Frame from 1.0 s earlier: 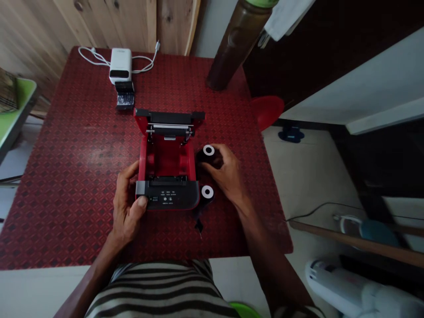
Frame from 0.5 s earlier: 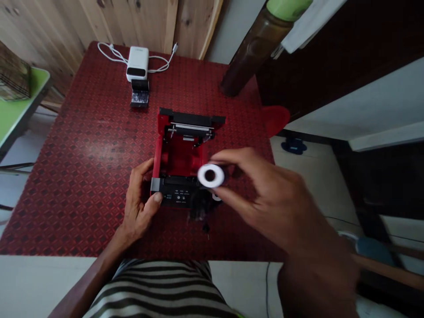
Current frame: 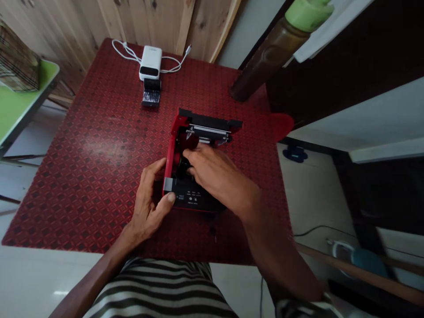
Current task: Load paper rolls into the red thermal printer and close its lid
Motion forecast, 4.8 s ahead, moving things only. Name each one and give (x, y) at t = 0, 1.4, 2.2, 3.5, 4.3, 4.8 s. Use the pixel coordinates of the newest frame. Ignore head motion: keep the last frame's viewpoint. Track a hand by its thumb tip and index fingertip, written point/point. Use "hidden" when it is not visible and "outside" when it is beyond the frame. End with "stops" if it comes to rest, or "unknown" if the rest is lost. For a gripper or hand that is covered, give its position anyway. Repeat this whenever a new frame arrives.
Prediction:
black paper roll with white end: (187, 165) hidden hidden (192, 169) (187, 163) (264, 154)
left hand: (172, 192)/(167, 159) (180, 161)/(166, 140) (171, 173)/(169, 152) (170, 179)/(167, 154) stops
right hand: (195, 162)/(183, 165) (205, 190)/(195, 188) (213, 198)/(213, 179) (206, 209)/(229, 185) (189, 162)/(180, 164) (245, 158)/(254, 149)

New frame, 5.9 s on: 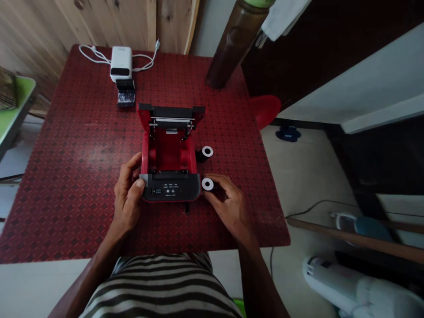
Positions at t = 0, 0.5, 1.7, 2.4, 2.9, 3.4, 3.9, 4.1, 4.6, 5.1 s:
black paper roll with white end: (206, 185) (167, 160) (167, 163) (167, 163) (167, 163) (167, 163) (167, 163) (167, 163) (167, 163) (166, 156)
left hand: (143, 176)/(144, 154) (143, 177)/(144, 154) (136, 112)/(145, 114) (151, 162)/(147, 147) (146, 176)/(144, 155) stops
right hand: (207, 189)/(204, 179) (175, 161)/(165, 164) (180, 173)/(172, 178) (175, 186)/(172, 182) (189, 202)/(200, 181) (183, 198)/(192, 175) (183, 198)/(190, 178) (182, 198)/(188, 179) (189, 168)/(178, 161) (167, 156)/(160, 159)

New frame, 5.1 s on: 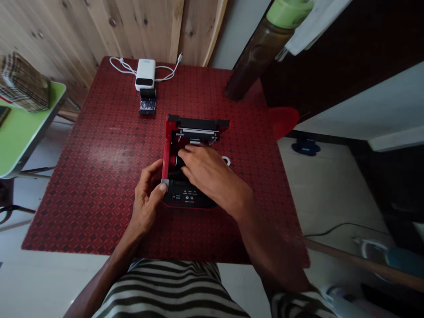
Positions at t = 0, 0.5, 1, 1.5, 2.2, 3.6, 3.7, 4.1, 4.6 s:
black paper roll with white end: (226, 161) (226, 161) (226, 161) (228, 162) (187, 162) (189, 169) stops
black paper roll with white end: (184, 163) (237, 192) (225, 197) stops
left hand: (166, 181)/(164, 161) (165, 180)/(164, 161) (162, 181)/(162, 162) (164, 181)/(163, 161) (165, 181)/(165, 162) (162, 127)/(169, 123) (165, 122)/(171, 130) (171, 168)/(162, 148) (170, 170)/(166, 153)
right hand: (186, 163)/(178, 165) (236, 197)/(235, 185) (228, 208)/(225, 186) (221, 166)/(224, 160) (199, 164)/(187, 166) (202, 187)/(192, 191) (202, 188)/(194, 192) (200, 191)/(192, 193) (200, 191)/(191, 191)

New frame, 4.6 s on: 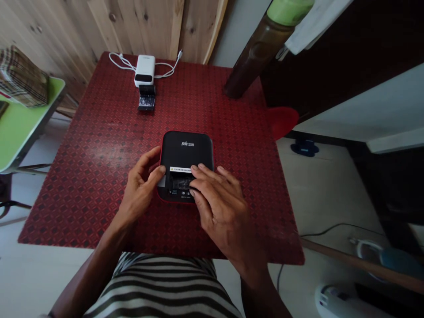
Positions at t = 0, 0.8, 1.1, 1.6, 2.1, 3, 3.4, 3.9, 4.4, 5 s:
black paper roll with white end: (185, 164) (185, 164) (185, 164) (185, 164) (181, 157) (249, 145) (226, 153) stops
black paper roll with white end: (221, 193) (221, 193) (221, 193) (221, 193) (221, 193) (221, 193) (221, 193) (221, 193) (270, 205) (182, 159)
left hand: (167, 165)/(163, 149) (163, 175)/(161, 158) (164, 174)/(162, 157) (164, 176)/(162, 158) stops
right hand: (196, 186)/(187, 187) (196, 201)/(218, 179) (196, 200)/(218, 180) (209, 192)/(213, 175) (184, 152)/(172, 152) (236, 151)/(241, 140) (220, 156)/(227, 151) (231, 194)/(233, 181) (246, 207)/(244, 190) (192, 161)/(179, 162)

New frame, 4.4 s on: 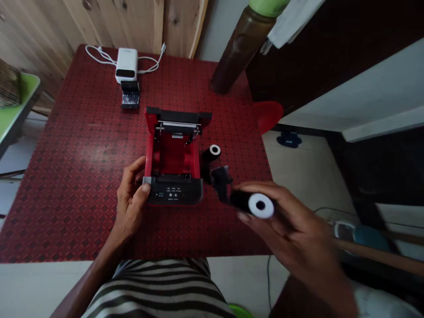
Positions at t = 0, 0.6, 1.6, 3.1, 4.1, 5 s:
red and black thermal printer: (174, 162) (174, 161) (174, 162) (174, 167) (175, 171) (175, 166)
black paper roll with white end: (254, 204) (168, 160) (169, 164) hidden hidden (168, 163)
left hand: (148, 181)/(148, 159) (149, 181)/(147, 159) (143, 168)/(144, 151) (149, 174)/(148, 154) (150, 179)/(150, 157) (141, 180)/(147, 158)
right hand: (231, 207)/(229, 189) (179, 162)/(166, 163) (171, 170)/(168, 183) (192, 197)/(194, 179) (187, 210)/(207, 185) (177, 167)/(166, 169)

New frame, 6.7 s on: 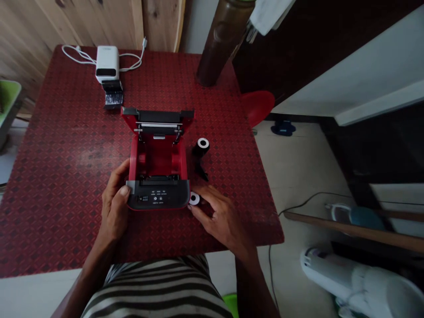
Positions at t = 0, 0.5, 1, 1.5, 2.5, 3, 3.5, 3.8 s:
black paper roll with white end: (201, 147) (201, 147) (234, 152) (160, 161) (154, 160) hidden hidden hidden
left hand: (126, 184)/(130, 161) (125, 184)/(129, 161) (129, 183)/(132, 159) (129, 185)/(133, 162) (120, 154)/(121, 138) (133, 149)/(127, 136) (139, 168)/(135, 149) (137, 168)/(135, 150)
right hand: (193, 201)/(184, 194) (221, 169)/(218, 158) (222, 160)/(218, 144) (164, 162)/(156, 165) (162, 175)/(153, 188) (172, 187)/(159, 188) (171, 188)/(158, 187) (170, 188)/(158, 184)

